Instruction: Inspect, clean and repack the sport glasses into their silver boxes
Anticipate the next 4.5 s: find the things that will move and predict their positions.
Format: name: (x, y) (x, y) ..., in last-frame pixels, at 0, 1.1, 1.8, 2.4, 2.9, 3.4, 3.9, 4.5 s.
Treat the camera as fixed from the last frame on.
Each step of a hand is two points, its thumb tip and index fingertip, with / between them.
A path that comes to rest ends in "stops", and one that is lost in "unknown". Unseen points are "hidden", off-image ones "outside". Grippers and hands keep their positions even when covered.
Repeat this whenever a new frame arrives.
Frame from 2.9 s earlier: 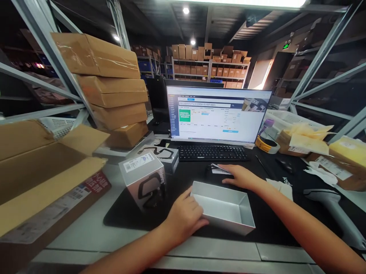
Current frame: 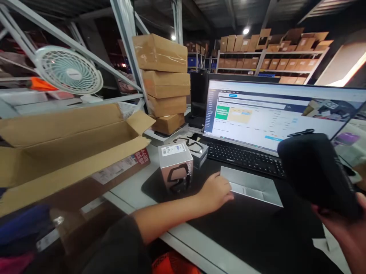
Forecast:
silver inner box tray: (252, 186) (251, 171) stops
black zip glasses case: (317, 174) (222, 183) (244, 198) (247, 193) (237, 179) (235, 217) (231, 206) (228, 206)
grey drawstring pouch: hidden hidden hidden hidden (238, 176) (230, 204) (279, 212) (283, 203)
left hand: (233, 197)/(227, 195) (227, 190)/(210, 168) (238, 222)/(228, 180) (235, 216)/(232, 177) (225, 193)/(217, 175) (228, 226)/(220, 205) (226, 217)/(219, 205) (218, 228)/(214, 199)
right hand: (350, 193)/(330, 186) (234, 217)/(236, 235) (263, 194)/(262, 218) (248, 157)/(251, 173) (254, 204)/(245, 189) (243, 213)/(240, 206) (279, 197)/(273, 192) (285, 194)/(277, 193)

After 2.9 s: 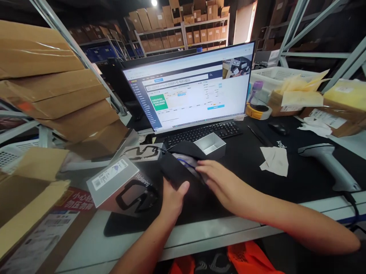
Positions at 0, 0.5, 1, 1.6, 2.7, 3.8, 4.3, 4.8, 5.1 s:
black zip glasses case: (184, 167) (198, 201) (196, 191) (196, 192) (202, 184) stops
grey drawstring pouch: (188, 162) (196, 188) (230, 170) (235, 158) (251, 147) (226, 150) (178, 174) (178, 170) (175, 174)
left hand: (188, 181)/(179, 168) (201, 207)/(193, 192) (197, 201)/(192, 192) (198, 212)/(185, 191) (201, 173)/(203, 161) (205, 180)/(196, 159) (169, 186)/(179, 182) (167, 185)/(175, 182) (174, 184)/(181, 186)
right hand: (208, 178)/(197, 170) (209, 188)/(205, 183) (225, 158)/(221, 157) (233, 151)/(229, 152) (256, 151)/(238, 139) (234, 157)/(219, 138) (190, 196)/(179, 170) (201, 163)/(199, 167) (194, 171)/(189, 170)

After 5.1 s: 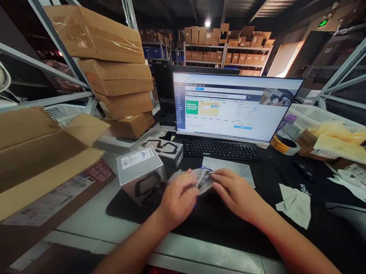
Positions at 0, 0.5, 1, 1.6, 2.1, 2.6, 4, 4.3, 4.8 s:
grey drawstring pouch: (194, 180) (199, 183) (224, 174) (219, 176) (202, 173) (202, 172) (201, 183) stops
white translucent bag: hidden hidden hidden hidden (267, 159) (235, 156) (200, 158) stops
small clear plastic packet: hidden hidden hidden hidden (241, 263) (241, 263) (241, 263) (241, 263) (260, 256)
clear lens insert frame: hidden hidden hidden hidden hidden hidden (224, 204) (214, 202) (214, 202)
left hand: (191, 190)/(198, 195) (202, 197)/(208, 192) (197, 181)/(192, 169) (193, 174)/(190, 169) (183, 175)/(188, 161) (201, 182)/(195, 176) (191, 165)/(193, 165) (192, 169)/(193, 166) (192, 170)/(194, 167)
right hand: (213, 184)/(208, 181) (212, 183)/(210, 183) (241, 172)/(234, 166) (244, 167)/(237, 165) (290, 150)/(283, 146) (254, 153)/(256, 152) (244, 201)/(237, 199) (244, 225)/(244, 213) (268, 254)/(251, 242)

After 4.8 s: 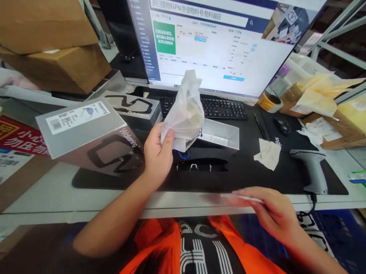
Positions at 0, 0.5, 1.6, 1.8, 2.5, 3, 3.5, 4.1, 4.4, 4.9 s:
white translucent bag: (184, 114) (187, 120) (201, 137) (205, 133) (206, 136) (204, 118) (207, 132) (205, 131) (202, 130) (211, 144)
mirrored sport glasses: hidden hidden hidden hidden hidden hidden hidden hidden (270, 119) (230, 101)
small clear plastic packet: (240, 199) (206, 167) stops
left hand: (171, 130)/(173, 126) (170, 133)/(167, 122) (179, 137)/(178, 129) (189, 142)/(180, 127) (183, 134)/(179, 128) (168, 127)/(172, 129) (171, 130)/(174, 126) (174, 137)/(175, 131) (158, 134)/(171, 135) (195, 154)/(189, 148)
right hand: (247, 197)/(235, 191) (221, 156)/(221, 148) (230, 130)/(226, 121) (234, 130)/(231, 123) (234, 130)/(231, 122) (245, 112)/(244, 116) (228, 131)/(221, 120) (235, 125)/(233, 130) (307, 105)/(292, 111) (255, 100)/(238, 112)

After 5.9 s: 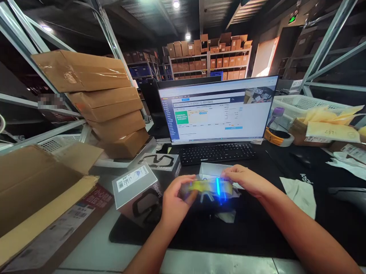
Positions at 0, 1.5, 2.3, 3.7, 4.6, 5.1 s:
mirrored sport glasses: (209, 189) (209, 160) (221, 153) (227, 145) (209, 190) (210, 185)
white protective lens strip: hidden (211, 197) (241, 233) hidden hidden hidden
left hand: (196, 189)/(193, 183) (181, 188)/(187, 170) (220, 214)/(223, 210) (208, 198)/(210, 192) (184, 183)/(190, 180) (181, 185)/(187, 183)
right hand: (220, 177)/(227, 185) (223, 167)/(227, 176) (238, 153)/(237, 155) (253, 149)/(248, 150) (234, 185)/(224, 180) (235, 171)/(226, 171)

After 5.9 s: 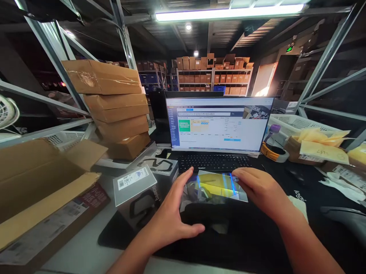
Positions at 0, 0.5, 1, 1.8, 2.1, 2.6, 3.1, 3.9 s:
mirrored sport glasses: (213, 188) (218, 188) (210, 188) (214, 191) (212, 189) (206, 167) (208, 165) (213, 177)
pale cleaning cloth: (300, 207) (300, 207) (300, 207) (291, 211) (291, 209) hidden (208, 163) (146, 185)
left hand: (199, 219)/(192, 171) (198, 187)/(210, 174) (194, 186)/(206, 174) (194, 184)/(207, 175) (191, 182)/(204, 172) (193, 175)/(194, 160) (197, 177)/(196, 162) (199, 183)/(205, 162)
right hand: (238, 178)/(232, 177) (254, 177)/(249, 166) (276, 183)/(274, 180) (280, 203)/(286, 207) (285, 205)/(287, 210) (249, 165)/(242, 168) (208, 178)/(209, 178) (208, 175)/(208, 168)

